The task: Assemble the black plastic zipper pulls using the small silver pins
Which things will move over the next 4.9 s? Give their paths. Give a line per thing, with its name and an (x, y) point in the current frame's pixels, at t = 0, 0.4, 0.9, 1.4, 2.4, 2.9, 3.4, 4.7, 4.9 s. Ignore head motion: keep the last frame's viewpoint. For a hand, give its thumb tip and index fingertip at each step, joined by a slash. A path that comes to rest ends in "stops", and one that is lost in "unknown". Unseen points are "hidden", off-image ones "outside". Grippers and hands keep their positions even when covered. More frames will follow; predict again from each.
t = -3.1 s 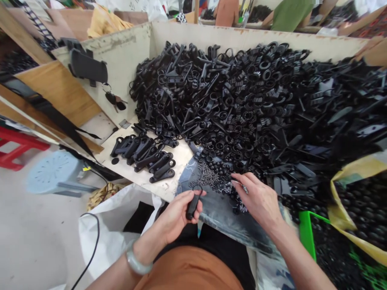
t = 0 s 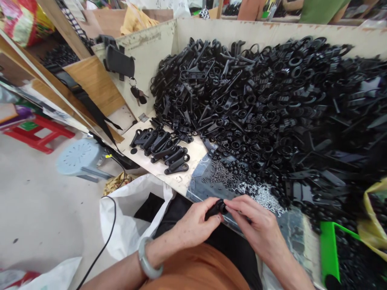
black plastic pull body with ring end: (215, 209) (216, 210) (218, 213) (206, 200) (204, 191) (212, 191) (207, 192) stops
small black-handled metal pick tool: (247, 218) (247, 222) (247, 226) (239, 211) (229, 191) (242, 202) (236, 191) (242, 203) (244, 204)
left hand: (220, 216)/(230, 207) (226, 216)/(229, 213) (222, 219)/(228, 214) (205, 206)/(208, 197) (216, 194)/(213, 192) (226, 193)/(221, 197) (223, 194)/(216, 201) (222, 198)/(219, 203) (221, 195)/(219, 200)
right hand: (232, 207)/(222, 204) (233, 211)/(222, 209) (230, 215)/(226, 202) (212, 204)/(207, 196) (224, 186)/(223, 191) (230, 196)/(227, 198) (233, 185)/(231, 188) (224, 196)/(222, 196) (225, 197)/(222, 198)

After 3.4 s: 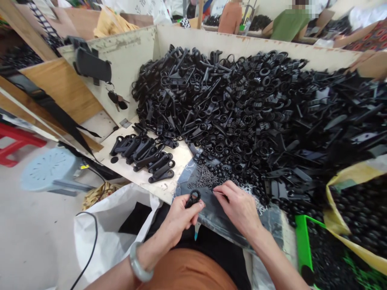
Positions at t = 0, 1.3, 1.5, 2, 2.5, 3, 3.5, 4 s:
black plastic pull body with ring end: (192, 200) (193, 201) (192, 200) (193, 203) (195, 209) (197, 209) (198, 204) (198, 203)
small black-handled metal pick tool: (221, 195) (225, 208) (227, 209) (225, 215) (227, 214) (221, 216) hidden hidden
left hand: (208, 200)/(202, 207) (207, 204)/(204, 210) (206, 202)/(204, 207) (206, 203)/(200, 208) (204, 214)/(205, 211) (198, 230)/(199, 214) (203, 221)/(204, 205) (205, 207)/(205, 208)
right hand: (218, 189)/(216, 193) (208, 202)/(207, 202) (209, 203)/(207, 205) (210, 208)/(205, 205) (211, 208)/(209, 206) (205, 209)/(201, 207) (206, 209)/(202, 212) (207, 211)/(199, 211)

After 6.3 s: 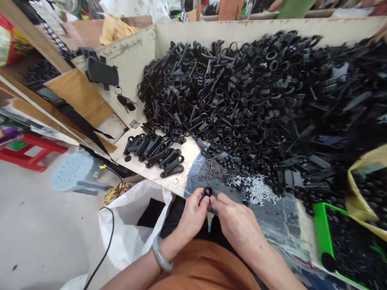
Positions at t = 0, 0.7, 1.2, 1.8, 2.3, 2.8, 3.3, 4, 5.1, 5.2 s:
black plastic pull body with ring end: (206, 196) (194, 182) (206, 184) (206, 184) (206, 180) (204, 186) (208, 196) (212, 192) (206, 189) (206, 191)
flat black plastic lever piece: hidden hidden hidden (226, 183) (213, 187) (207, 198) hidden hidden hidden hidden
left hand: (212, 196)/(211, 197) (202, 187)/(197, 179) (213, 184)/(206, 179) (209, 179)/(208, 173) (209, 182)/(212, 176) (210, 180)/(210, 180) (209, 190)/(196, 172) (207, 195)/(210, 181) (202, 198)/(205, 181) (204, 202)/(207, 182)
right hand: (222, 209)/(211, 206) (281, 192)/(268, 186) (293, 166)/(285, 163) (232, 190)/(233, 189) (215, 190)/(215, 193) (214, 200)/(212, 204) (209, 194)/(209, 195) (212, 189)/(213, 193) (201, 190)/(201, 194) (200, 195)/(202, 201)

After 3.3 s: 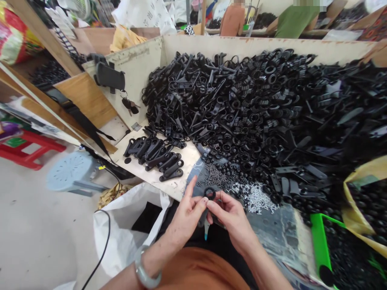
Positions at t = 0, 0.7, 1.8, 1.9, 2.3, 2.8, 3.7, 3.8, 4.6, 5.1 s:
black plastic pull body with ring end: (207, 201) (211, 198) (205, 195) (206, 197) (209, 213) (212, 198) (210, 187) (200, 178) (168, 159) (170, 160)
black plastic pull body with ring end: hidden hidden hidden hidden hidden hidden hidden hidden (197, 143) (193, 195)
left hand: (209, 195)/(196, 177) (206, 200)/(209, 187) (201, 203)/(204, 187) (203, 207)/(206, 187) (214, 223)/(220, 202) (219, 217)/(214, 178) (214, 198)/(211, 177) (198, 184)/(198, 170) (169, 165)/(172, 159) (202, 185)/(203, 188)
right hand: (208, 200)/(208, 200) (211, 195)/(212, 198) (200, 196)/(200, 199) (199, 200)/(201, 206) (204, 218)/(198, 210) (207, 204)/(204, 199) (205, 188)/(205, 195) (197, 174)/(197, 183) (196, 149)/(195, 158) (220, 206)/(217, 211)

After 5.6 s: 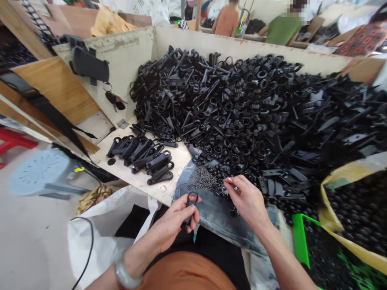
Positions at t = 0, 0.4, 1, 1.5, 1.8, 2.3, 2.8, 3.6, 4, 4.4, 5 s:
black plastic pull body with ring end: (190, 209) (194, 207) (199, 204) (202, 212) (203, 214) (202, 217) (202, 222) (201, 210) (193, 214) (193, 217) (208, 193)
small round black plastic insert: hidden hidden (209, 199) (219, 208) (209, 211) (207, 215) (206, 218) hidden hidden hidden hidden
small black-handled metal pick tool: hidden hidden (229, 202) (239, 218) (231, 221) hidden hidden hidden hidden hidden hidden
left hand: (201, 205)/(201, 202) (202, 205)/(201, 198) (207, 192)/(207, 195) (215, 213)/(211, 203) (210, 223)/(216, 210) (206, 229)/(217, 221) (213, 226)/(214, 228) (197, 220)/(202, 205) (203, 225)/(197, 214) (203, 229)/(202, 218) (204, 195)/(207, 198)
right hand: (226, 181)/(223, 183) (215, 156)/(212, 158) (215, 196)/(215, 202) (222, 209)/(217, 203) (214, 212)/(208, 205) (217, 215)/(205, 209) (219, 221)/(206, 218) (205, 210)/(201, 198) (203, 206)/(194, 199) (199, 213)/(193, 205) (226, 198)/(223, 201)

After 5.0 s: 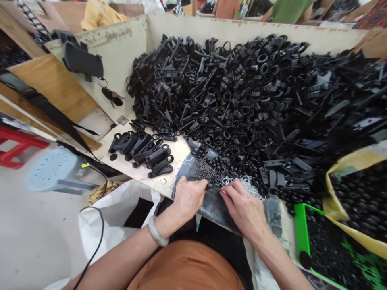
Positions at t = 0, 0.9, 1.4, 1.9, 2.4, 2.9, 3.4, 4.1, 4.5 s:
black plastic pull body with ring end: (207, 185) (201, 182) (190, 190) (191, 195) (194, 193) (199, 209) (199, 204) (195, 197) (194, 196)
small black-handled metal pick tool: hidden (231, 196) (224, 203) (227, 209) (228, 206) (231, 209) (223, 210) (215, 212) hidden
tiny metal spring pin: hidden (216, 187) (205, 192) (204, 199) (209, 197) (210, 199) (202, 204) hidden hidden
left hand: (203, 188)/(206, 190) (207, 184)/(204, 190) (205, 190)/(202, 193) (205, 196)/(201, 201) (209, 196)/(202, 198) (206, 214)/(208, 205) (203, 220)/(202, 212) (203, 199)/(202, 205) (200, 197)/(202, 200)
right hand: (224, 190)/(222, 192) (222, 189)/(217, 189) (210, 194)/(205, 194) (211, 200)/(205, 200) (211, 200)/(208, 199) (213, 202)/(210, 199) (206, 205)/(203, 206) (203, 202)/(196, 203) (214, 206)/(202, 191)

